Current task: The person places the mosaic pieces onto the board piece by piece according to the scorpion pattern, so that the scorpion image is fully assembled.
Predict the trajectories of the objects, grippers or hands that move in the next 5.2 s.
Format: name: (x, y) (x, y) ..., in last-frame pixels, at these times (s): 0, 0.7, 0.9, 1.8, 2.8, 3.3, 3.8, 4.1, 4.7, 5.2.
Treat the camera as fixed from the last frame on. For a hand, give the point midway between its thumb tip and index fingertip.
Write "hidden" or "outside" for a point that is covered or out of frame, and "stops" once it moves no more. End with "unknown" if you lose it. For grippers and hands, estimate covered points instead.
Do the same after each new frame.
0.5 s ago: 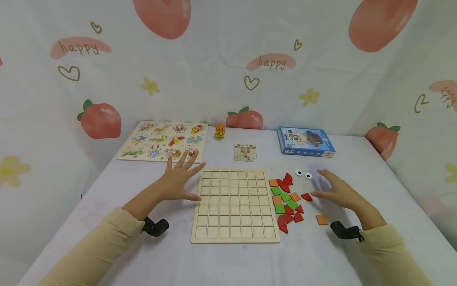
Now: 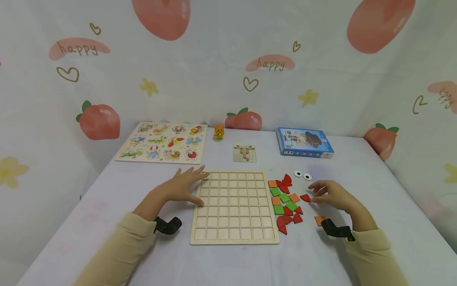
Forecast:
red quarter-circle tile: (306, 198) (305, 197) (305, 196) (301, 187) (257, 171) (256, 176) stops
right hand: (308, 197) (302, 199) (301, 199) (297, 189) (255, 170) (255, 174) (255, 174) (256, 174) (257, 175) (274, 173)

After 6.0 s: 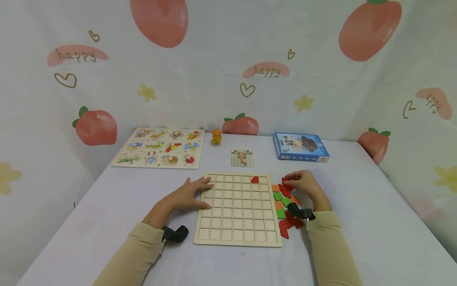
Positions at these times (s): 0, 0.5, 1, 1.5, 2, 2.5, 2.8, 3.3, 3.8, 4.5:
red quarter-circle tile: (285, 180) (285, 179) (284, 176) (272, 181) (266, 185) stops
right hand: (283, 181) (282, 181) (281, 177) (270, 179) (264, 184) (262, 186) (262, 186) (264, 186) (273, 194) (278, 198)

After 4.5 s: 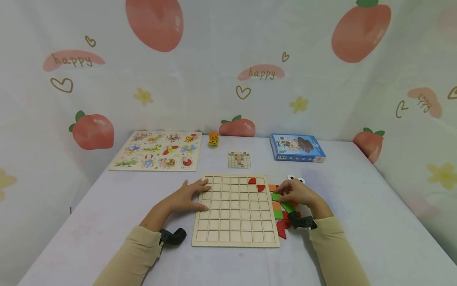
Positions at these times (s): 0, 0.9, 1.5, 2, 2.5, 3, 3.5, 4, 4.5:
green square tile: (276, 197) (273, 189) (257, 186) (253, 188) stops
right hand: (275, 198) (270, 189) (254, 183) (250, 186) (250, 188) (251, 187) (268, 182) (285, 184) (285, 188)

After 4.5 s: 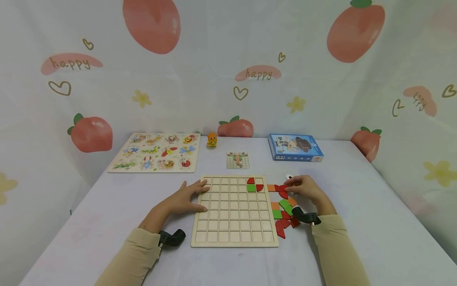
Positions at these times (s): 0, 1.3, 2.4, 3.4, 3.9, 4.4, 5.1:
red quarter-circle tile: (283, 188) (283, 189) (268, 182) (243, 185) stops
right hand: (283, 188) (283, 190) (265, 181) (240, 185) (238, 187) (238, 188) (247, 188)

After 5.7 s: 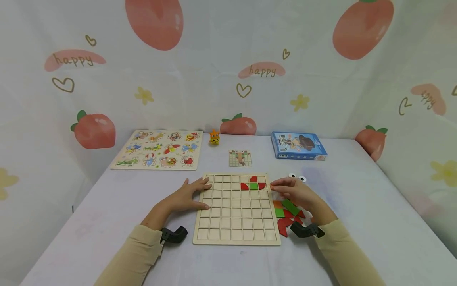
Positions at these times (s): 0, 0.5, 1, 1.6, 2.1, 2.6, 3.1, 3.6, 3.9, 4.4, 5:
orange square tile: (295, 201) (295, 201) (295, 201) (296, 202) (299, 202) (300, 200) (291, 191) (270, 183) (259, 182) (240, 181) (236, 185)
right hand: (270, 188) (290, 191) (294, 199) (294, 204) (299, 205) (298, 202) (288, 192) (268, 184) (255, 182) (237, 181) (234, 184)

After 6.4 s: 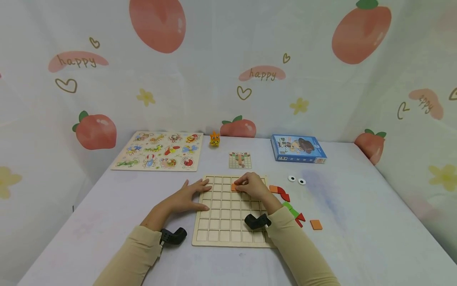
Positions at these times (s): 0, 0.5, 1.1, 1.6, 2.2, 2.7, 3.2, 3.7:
red quarter-circle tile: (281, 191) (281, 191) (281, 191) (281, 191) (281, 190) (283, 188) (281, 183) (272, 180)
right hand: (232, 187) (232, 186) (255, 181) (275, 185) (277, 191) (278, 190) (278, 184) (268, 180)

